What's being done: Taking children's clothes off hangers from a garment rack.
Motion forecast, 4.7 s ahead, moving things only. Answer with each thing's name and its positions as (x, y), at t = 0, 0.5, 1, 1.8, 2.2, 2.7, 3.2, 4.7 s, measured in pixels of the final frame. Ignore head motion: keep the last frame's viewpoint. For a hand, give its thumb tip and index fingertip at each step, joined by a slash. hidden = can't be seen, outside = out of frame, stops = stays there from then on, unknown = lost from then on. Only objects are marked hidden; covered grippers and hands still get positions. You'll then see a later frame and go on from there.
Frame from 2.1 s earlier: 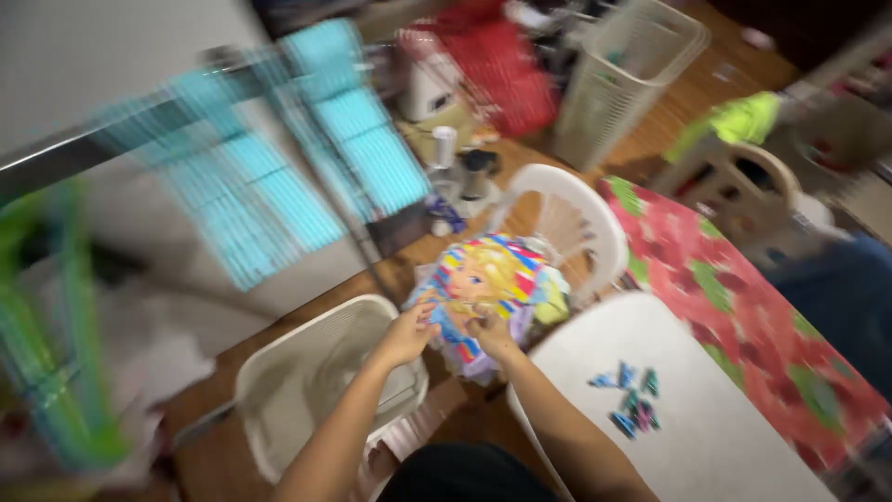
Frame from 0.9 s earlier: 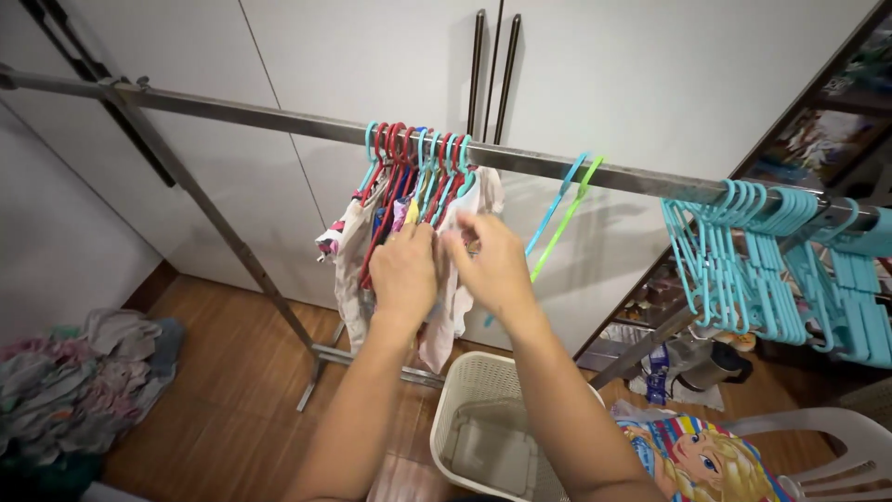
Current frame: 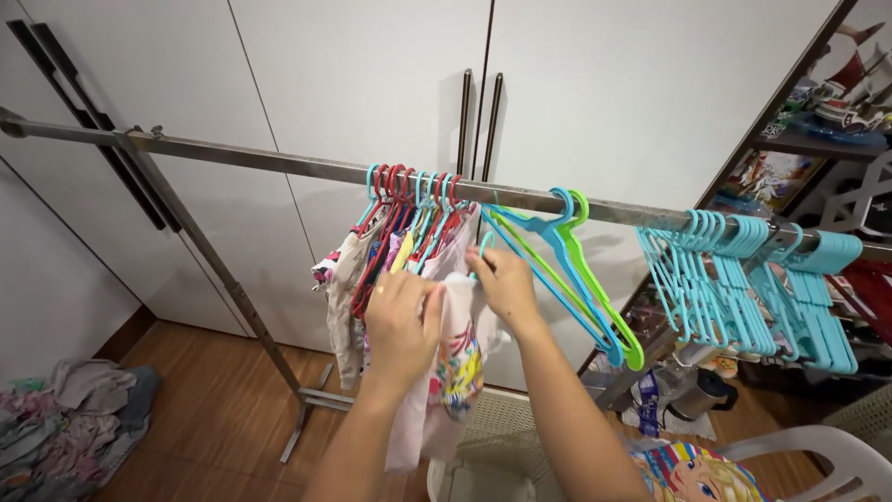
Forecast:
pink Tweety shirt: (453, 356) (467, 398) (461, 471) (503, 397) (520, 427) outside outside outside
teal plastic hanger: (481, 258) (469, 290) (521, 319) (534, 249) (534, 269) stops
left hand: (440, 290)/(434, 292) (433, 363)/(426, 364) (474, 370)/(472, 367) (532, 293)/(528, 287) (538, 324)/(518, 294) outside/(681, 480) (773, 469)/(800, 438) (724, 437)/(724, 422)
right hand: (470, 257)/(471, 251) (508, 277)/(501, 284) (555, 267)/(527, 258) (538, 290)/(542, 262) (566, 393)/(560, 397) outside/(619, 462) outside outside

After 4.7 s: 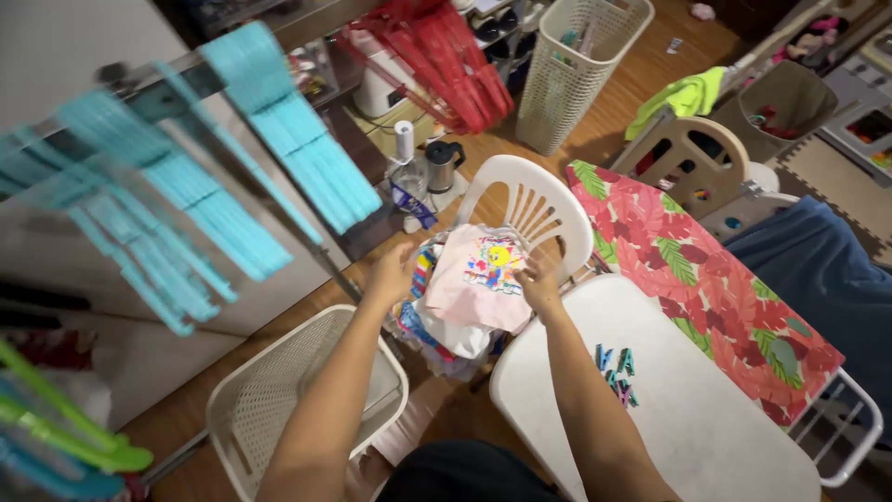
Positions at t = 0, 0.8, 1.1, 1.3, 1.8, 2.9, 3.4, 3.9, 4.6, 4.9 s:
pink Tweety shirt: (478, 279) (487, 296) stops
small pale pink garment: outside outside outside outside outside outside (192, 500) (351, 428) (422, 332) (421, 333)
red plastic hanger: outside outside outside outside outside outside (187, 481) (402, 347) (453, 137) (428, 89)
left hand: (415, 262)/(411, 245) outside/(207, 496) outside outside outside outside outside (363, 392)/(355, 390) (415, 298)/(418, 287) (412, 298)/(416, 284)
right hand: (514, 271)/(527, 259) (245, 493)/(237, 469) outside outside outside outside (221, 420)/(223, 444) (403, 309)/(406, 332) (445, 99)/(451, 139) (417, 43)/(427, 78)

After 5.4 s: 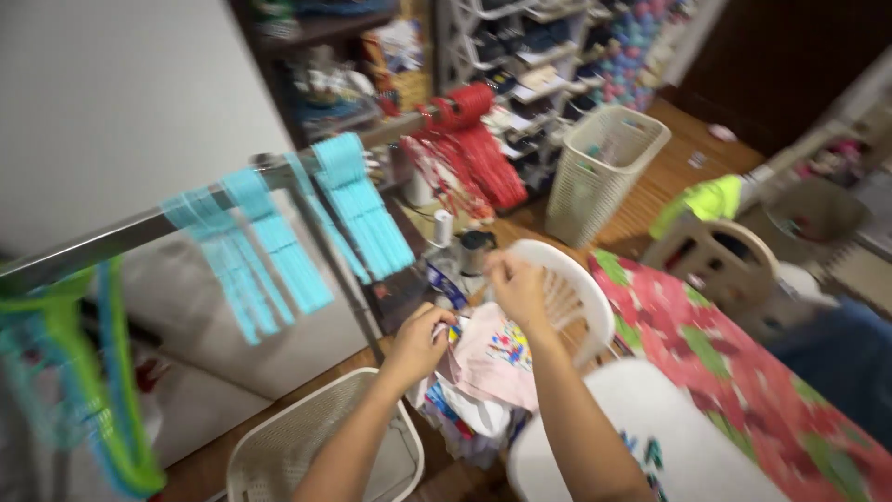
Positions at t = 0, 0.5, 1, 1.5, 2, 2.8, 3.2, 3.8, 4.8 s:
small pale pink garment: (443, 363) (479, 383) (473, 394) (512, 337) (507, 359) stops
white printed cloth: (7, 429) (7, 429) (7, 429) (7, 429) (7, 429) (7, 429) (7, 429) outside outside
left hand: (444, 332)/(449, 322) (466, 352)/(473, 340) (450, 344)/(457, 332) (452, 339)/(451, 326) (325, 415)/(326, 398) outside outside outside outside
right hand: (491, 268)/(486, 262) (507, 392)/(501, 371) (523, 398)/(522, 397) (517, 374)/(546, 356) (366, 422)/(367, 397) outside outside outside outside

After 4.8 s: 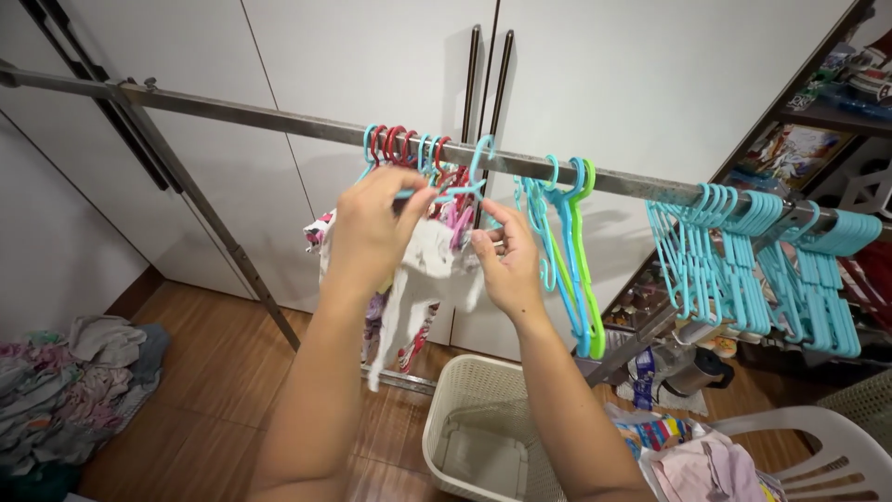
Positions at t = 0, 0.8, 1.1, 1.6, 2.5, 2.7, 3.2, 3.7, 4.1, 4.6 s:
white printed cloth: (425, 272) (483, 434) (567, 463) outside (689, 496) (688, 491) (719, 500) (736, 490) outside outside
light blue plastic hanger: (457, 188) (518, 393) (614, 432) outside (763, 473) (794, 492) outside outside outside (693, 439)
pink clothespin: (459, 223) (523, 422) (640, 469) outside outside stops
left hand: (429, 188)/(417, 187) (494, 391)/(505, 393) (587, 425)/(596, 427) (704, 485)/(715, 488) (681, 484)/(683, 475) (684, 459)/(681, 463) (720, 456)/(719, 455) (770, 468)/(766, 469) (749, 459)/(751, 495) (721, 465)/(720, 462)
right hand: (479, 234)/(489, 205) (526, 428)/(529, 417) (638, 477)/(645, 478) outside outside outside outside outside outside (722, 460)/(709, 464)

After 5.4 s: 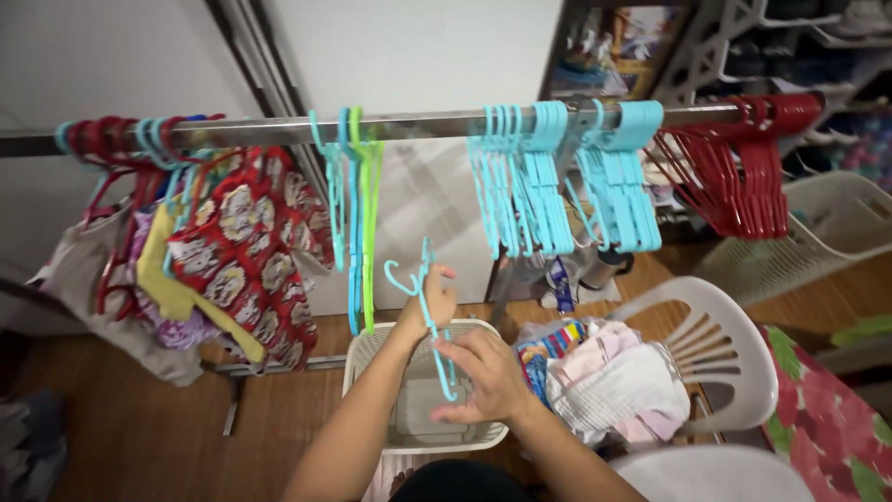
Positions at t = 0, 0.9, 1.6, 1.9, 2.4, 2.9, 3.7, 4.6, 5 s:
light blue plastic hanger: (429, 318) (466, 177) (494, 179) (513, 186) hidden hidden hidden hidden hidden
red patterned garment: (258, 251) (258, 251) (258, 251) (258, 251) (258, 251) (258, 251) (235, 430) (434, 388) (492, 406)
red plastic hanger: (174, 139) (174, 139) (174, 139) (174, 139) (174, 139) (174, 139) (259, 335) (468, 345) (571, 359)
left hand: (447, 290)/(447, 274) (439, 190)/(438, 169) (499, 168)/(488, 139) (526, 174)/(511, 134) (405, 230)/(409, 206) (191, 220)/(178, 212) (220, 362)/(206, 359) (437, 370)/(419, 379) (532, 354)/(524, 329)
right hand: (429, 415)/(439, 341) (474, 188)/(474, 171) (472, 260)/(509, 207) (518, 287)/(533, 259) (427, 314)/(428, 310) (255, 389)/(256, 380) (261, 366)/(258, 324) (470, 326)/(467, 309) (570, 330)/(561, 312)

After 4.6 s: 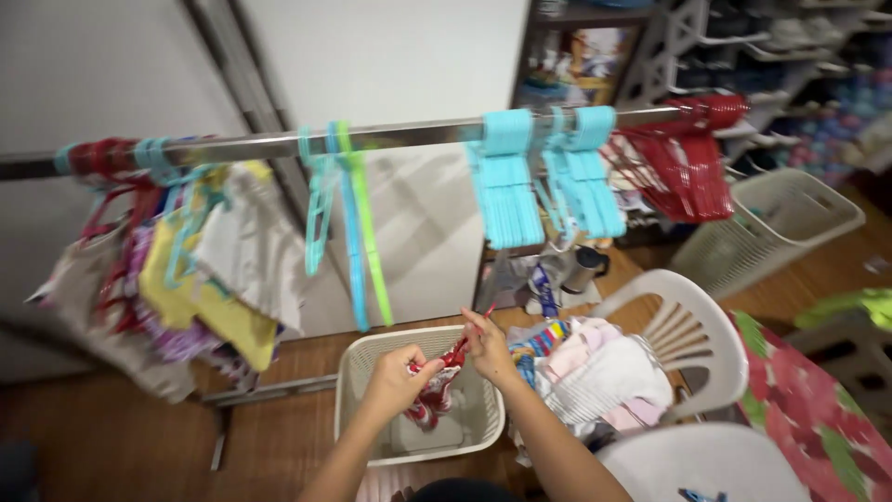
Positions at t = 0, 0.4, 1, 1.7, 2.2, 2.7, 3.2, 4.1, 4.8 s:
red patterned garment: (435, 388) (495, 400) (547, 352) (575, 298) (550, 320) (585, 326) (573, 378) (572, 381) (612, 355)
red plastic hanger: (467, 339) (564, 345) (628, 288) (745, 136) (719, 133) (722, 152) (722, 152) (722, 152) hidden
left hand: (439, 365)/(422, 375) (527, 345)/(517, 323) (575, 300)/(567, 300) (599, 243)/(586, 244) (587, 264)/(581, 254) (592, 313)/(601, 304) (577, 349)/(590, 339) (580, 318)/(590, 303) (507, 335)/(504, 324)
right hand: (466, 324)/(462, 309) (560, 320)/(550, 304) (671, 303)/(632, 283) (707, 193)/(708, 170) (678, 175)/(677, 159) (627, 301)/(633, 277) (591, 395)/(604, 392) (626, 391)/(628, 386) (556, 362)/(564, 349)

